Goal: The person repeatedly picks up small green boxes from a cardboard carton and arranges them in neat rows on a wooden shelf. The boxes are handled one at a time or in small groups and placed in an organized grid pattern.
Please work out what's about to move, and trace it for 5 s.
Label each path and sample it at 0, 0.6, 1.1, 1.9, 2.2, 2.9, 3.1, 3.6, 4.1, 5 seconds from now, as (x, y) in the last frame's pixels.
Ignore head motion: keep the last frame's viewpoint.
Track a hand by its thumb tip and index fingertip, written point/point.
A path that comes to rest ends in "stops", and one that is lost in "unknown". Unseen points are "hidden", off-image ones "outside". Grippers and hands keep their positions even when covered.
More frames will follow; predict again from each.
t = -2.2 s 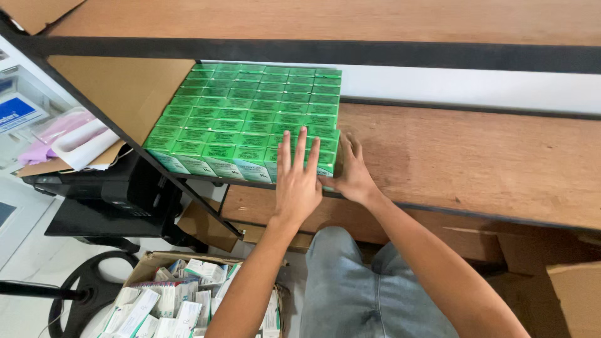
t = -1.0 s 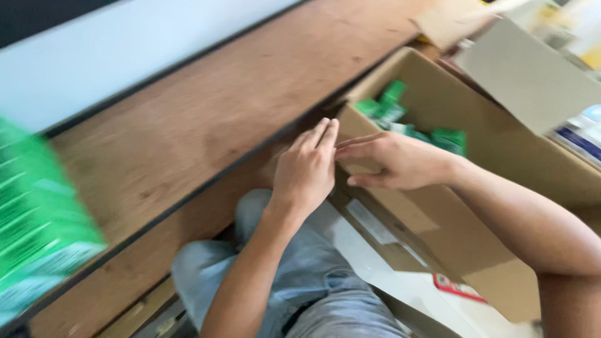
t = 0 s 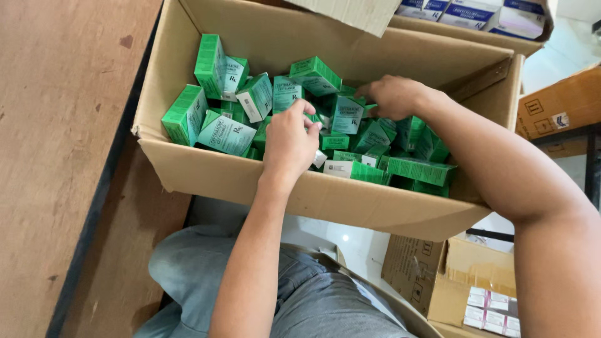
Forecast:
small green medicine box: (315, 120) (316, 120) (296, 123) (295, 114) (299, 117) (309, 121) (312, 120) (304, 118) (272, 114) (269, 111)
small green medicine box: (316, 76) (316, 76) (317, 91) (322, 103) (351, 122) (346, 127) (348, 124) (342, 125) (309, 109) (302, 104)
left hand: (318, 125)/(312, 114) (328, 131)/(310, 106) (315, 115)/(268, 97) (298, 114)/(268, 95) (300, 115)/(282, 94) (347, 151)/(298, 102) (344, 150)/(303, 106) (335, 139)/(291, 100) (300, 115)/(243, 90) (303, 112)/(253, 92)
right hand: (370, 115)/(358, 95) (366, 123)/(357, 102) (327, 106)/(315, 71) (330, 110)/(315, 83) (368, 115)/(351, 85) (360, 124)/(345, 90) (362, 124)/(345, 83) (356, 119)/(342, 88) (365, 145)/(343, 116) (373, 187)/(333, 178)

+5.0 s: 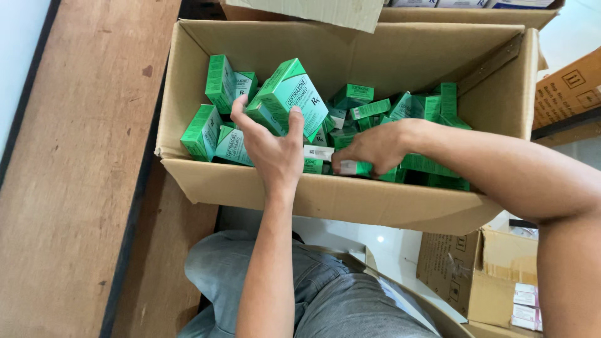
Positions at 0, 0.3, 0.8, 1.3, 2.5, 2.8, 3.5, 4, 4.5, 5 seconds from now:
small green medicine box: (263, 111) (260, 105) (272, 116) (274, 117) (272, 115) (285, 120) (285, 105) (288, 105) (282, 108) (269, 110)
small green medicine box: (291, 100) (286, 99) (292, 104) (295, 109) (297, 104) (306, 109) (310, 98) (313, 101) (308, 100) (300, 103)
small green medicine box: (355, 168) (351, 145) (332, 100) (328, 92) (344, 73) (344, 97) (342, 109) (346, 108) (344, 109) (349, 90)
left hand: (296, 109)/(246, 94) (294, 108)/(242, 96) (302, 113)/(265, 92) (306, 111)/(265, 94) (302, 112)/(258, 94) (317, 120)/(268, 89) (324, 127)/(290, 99) (328, 134)/(294, 96) (317, 124)/(286, 106) (299, 118)/(255, 99)
right hand: (377, 176)/(337, 170) (375, 149)/(333, 129) (351, 92)/(334, 56) (343, 75)/(327, 66) (376, 88)/(352, 68) (357, 61)/(346, 67) (353, 122)/(334, 84) (357, 120)/(332, 80) (355, 119)/(335, 85) (358, 102)/(336, 61)

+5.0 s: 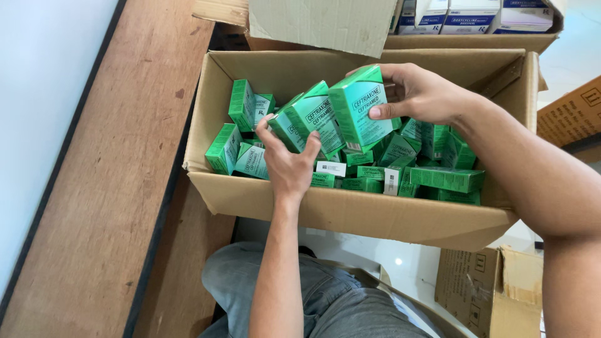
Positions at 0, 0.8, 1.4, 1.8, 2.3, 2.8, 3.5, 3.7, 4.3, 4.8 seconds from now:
small green medicine box: (286, 126) (298, 123) (301, 120) (302, 120) (300, 109) (295, 112) (290, 112) (290, 113) (297, 117) (307, 117)
small green medicine box: (316, 119) (323, 116) (330, 116) (329, 116) (322, 121) (322, 117) (316, 118) (316, 119) (318, 126) (326, 132)
small green medicine box: (362, 108) (356, 126) (361, 128) (362, 124) (358, 123) (357, 126) (348, 134) (348, 135) (345, 140) (347, 147)
left hand: (315, 133)/(274, 116) (332, 137)/(293, 112) (337, 140)/(303, 118) (336, 138)/(304, 118) (335, 145)/(297, 111) (334, 140)/(290, 111) (332, 137)/(298, 115) (319, 134)/(295, 113) (323, 135)/(294, 114) (327, 154)/(290, 118)
right hand: (370, 119)/(350, 82) (364, 136)/(344, 105) (368, 137)/(347, 107) (368, 132)/(352, 107) (370, 132)/(346, 105) (368, 138)/(343, 107) (359, 144)/(337, 96) (359, 148)/(338, 98) (355, 153)/(338, 105) (353, 157)/(334, 105)

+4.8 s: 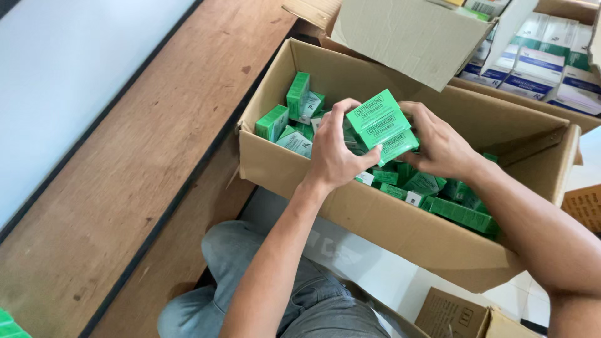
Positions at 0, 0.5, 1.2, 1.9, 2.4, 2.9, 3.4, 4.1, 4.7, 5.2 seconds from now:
small green medicine box: (370, 110) (319, 124) outside outside outside outside outside outside outside hidden
small green medicine box: (382, 128) (337, 140) (51, 274) (33, 288) (14, 312) outside outside outside outside hidden
small green medicine box: (396, 146) (344, 167) (49, 317) (35, 323) outside outside outside outside stops
left hand: (378, 147)/(358, 105) (332, 173)/(292, 129) (30, 330)/outside outside outside outside outside outside (149, 185)/(122, 165) (357, 165)/(355, 155)
right hand: (396, 159)/(396, 108) (367, 159)/(356, 112) (70, 314)/outside (50, 336)/outside (41, 337)/outside outside outside outside (280, 177)/(238, 144) (400, 177)/(395, 135)

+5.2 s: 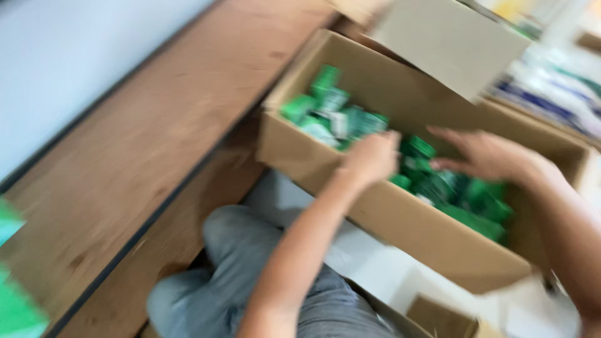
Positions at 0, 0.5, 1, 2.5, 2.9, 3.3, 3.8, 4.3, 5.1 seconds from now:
small green medicine box: hidden (449, 189) (443, 191) (407, 127) (418, 125) (395, 100) (393, 99) (379, 100) (386, 116)
small green medicine box: hidden (390, 170) (390, 170) (390, 170) (390, 170) (390, 170) (385, 162) (425, 133) (437, 121)
left hand: (393, 154)/(391, 144) (382, 142)/(378, 126) (383, 138)/(378, 118) (390, 136)/(395, 111) (405, 151)/(399, 116) (392, 125)/(380, 103) (388, 124)/(375, 104) (372, 119)/(359, 91) (378, 129)/(379, 115)
right hand: (437, 170)/(435, 129) (442, 164)/(443, 138) (434, 188)/(441, 167) (433, 114)/(417, 115) (431, 133)/(426, 98) (418, 144)/(414, 131) (390, 179)/(389, 163) (437, 128)/(417, 112) (453, 108)/(443, 101)

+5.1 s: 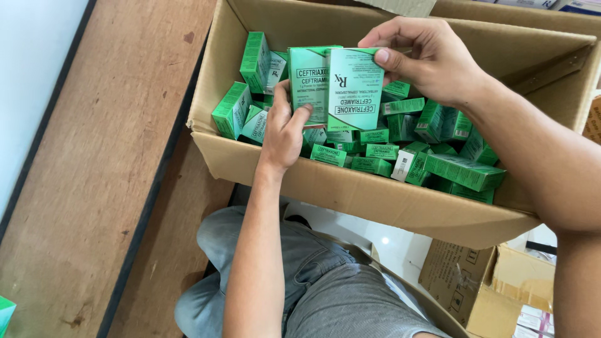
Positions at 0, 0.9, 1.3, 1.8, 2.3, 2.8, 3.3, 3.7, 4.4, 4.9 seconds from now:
small green medicine box: (310, 84) (289, 74) (305, 82) (292, 76) (295, 69) (284, 65) (290, 68) (289, 68) (311, 91) (315, 101)
small green medicine box: (354, 89) (348, 81) (354, 70) (326, 90) (326, 96) (314, 80) (322, 79) (321, 82) (335, 90) (336, 99)
small green medicine box: (374, 137) (374, 137) (374, 137) (374, 137) (374, 137) (374, 137) (378, 131) (376, 115) (381, 92) (373, 94)
left hand: (306, 104)/(305, 84) (301, 96)/(289, 83) (320, 102)/(298, 78) (315, 105)/(293, 81) (334, 119)/(294, 73) (323, 97)/(283, 70) (328, 101)/(289, 72) (329, 102)/(288, 72) (335, 102)/(302, 62) (339, 112)/(312, 70)
right hand: (375, 56)/(363, 48) (368, 92)/(367, 59) (355, 95)/(374, 61) (341, 133)/(335, 106) (340, 103)/(334, 71) (363, 99)/(365, 85) (384, 140)/(363, 123) (384, 111)/(375, 88) (380, 56)/(368, 55) (367, 51)/(357, 57)

